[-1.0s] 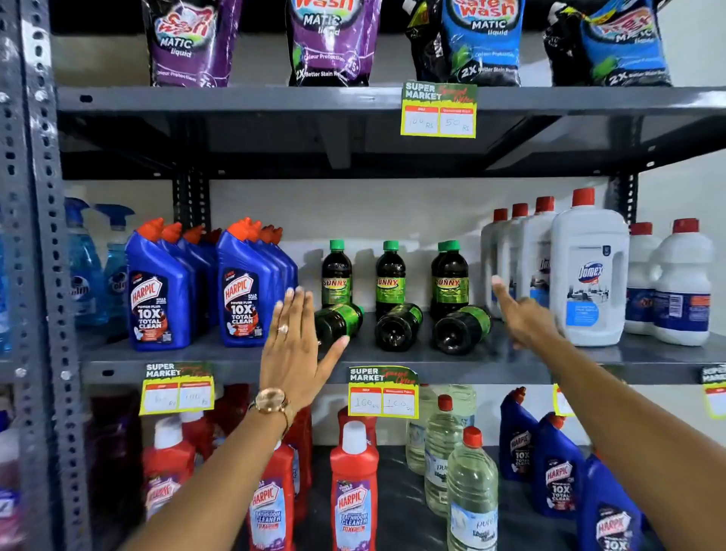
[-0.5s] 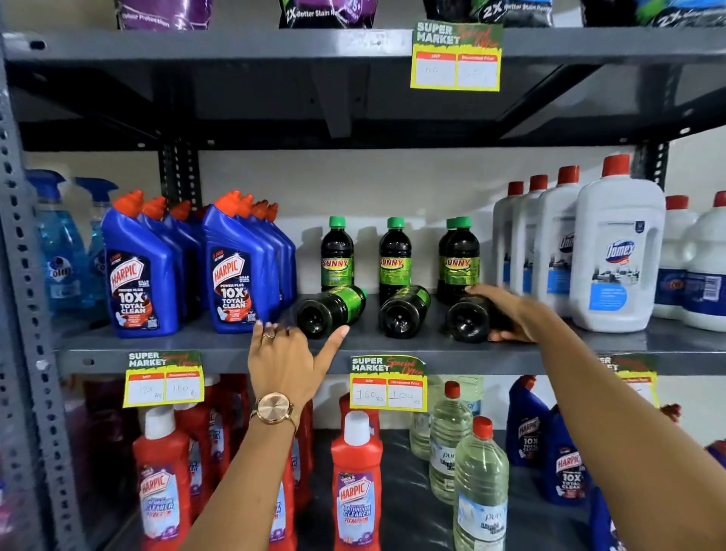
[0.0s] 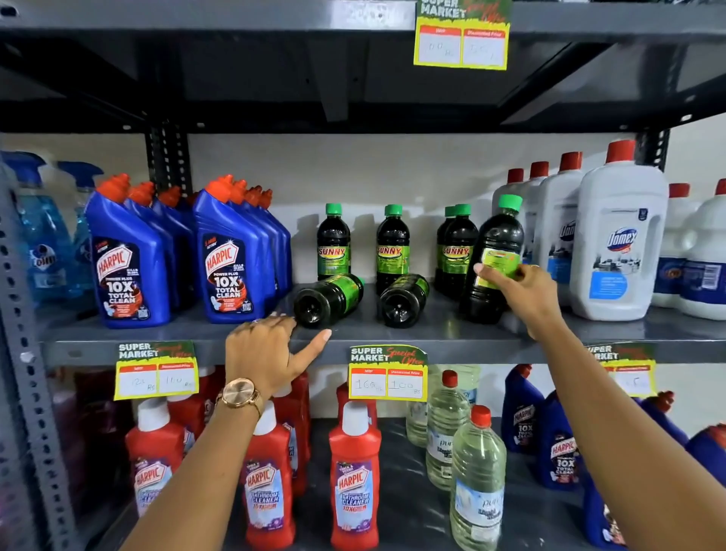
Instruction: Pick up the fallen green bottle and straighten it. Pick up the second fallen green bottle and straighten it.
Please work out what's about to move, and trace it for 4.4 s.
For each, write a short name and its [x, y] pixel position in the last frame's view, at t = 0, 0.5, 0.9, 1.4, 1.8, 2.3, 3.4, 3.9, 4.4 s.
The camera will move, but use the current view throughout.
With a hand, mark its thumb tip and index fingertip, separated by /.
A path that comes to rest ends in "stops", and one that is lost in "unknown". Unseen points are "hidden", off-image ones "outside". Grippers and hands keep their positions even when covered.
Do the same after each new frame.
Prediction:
dark Sunny bottle with green cap: [495, 261] [478, 261] stops
dark Sunny bottle with green cap: [404, 300] [404, 300] [404, 300] [404, 300] [405, 300] [413, 263] [404, 260] [402, 258] [398, 257]
left hand: [325, 329]/[289, 342] [324, 325]/[291, 338] [323, 326]/[291, 337] [322, 325]/[291, 337] [323, 325]/[290, 339] [321, 325]/[290, 338] [322, 323]/[290, 340] [322, 325]/[290, 344] [312, 338]/[285, 323]
right hand: [476, 263]/[490, 281] [458, 294]/[491, 281] [451, 294]/[484, 289] [444, 284]/[515, 276] [385, 262]/[414, 297] [390, 272]/[423, 275] [384, 296]/[411, 280] [382, 299]/[414, 282] [344, 259]/[373, 289]

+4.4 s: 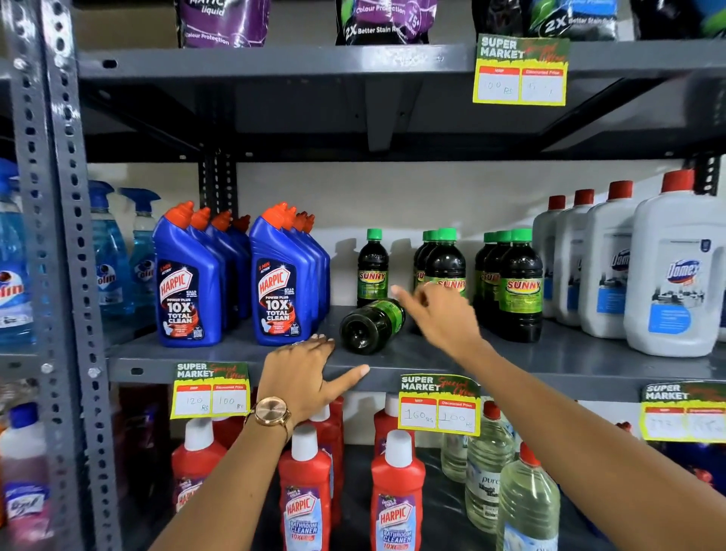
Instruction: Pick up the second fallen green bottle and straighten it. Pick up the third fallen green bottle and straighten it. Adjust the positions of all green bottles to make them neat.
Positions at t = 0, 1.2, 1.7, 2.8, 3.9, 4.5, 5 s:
dark Sunny bottle with green cap: [372, 325] [366, 285] [365, 285] [369, 284] [372, 280] stops
left hand: [364, 364]/[332, 347] [363, 363]/[330, 351] [363, 363]/[331, 351] [377, 339]/[341, 312] [389, 328]/[352, 305] [391, 330]/[344, 298] [452, 341]/[446, 329]
right hand: [394, 286]/[421, 316] [346, 310]/[375, 294] [339, 309]/[376, 300] [430, 321]/[471, 306] [425, 330]/[469, 299] [422, 333]/[466, 308] [508, 328]/[565, 309]

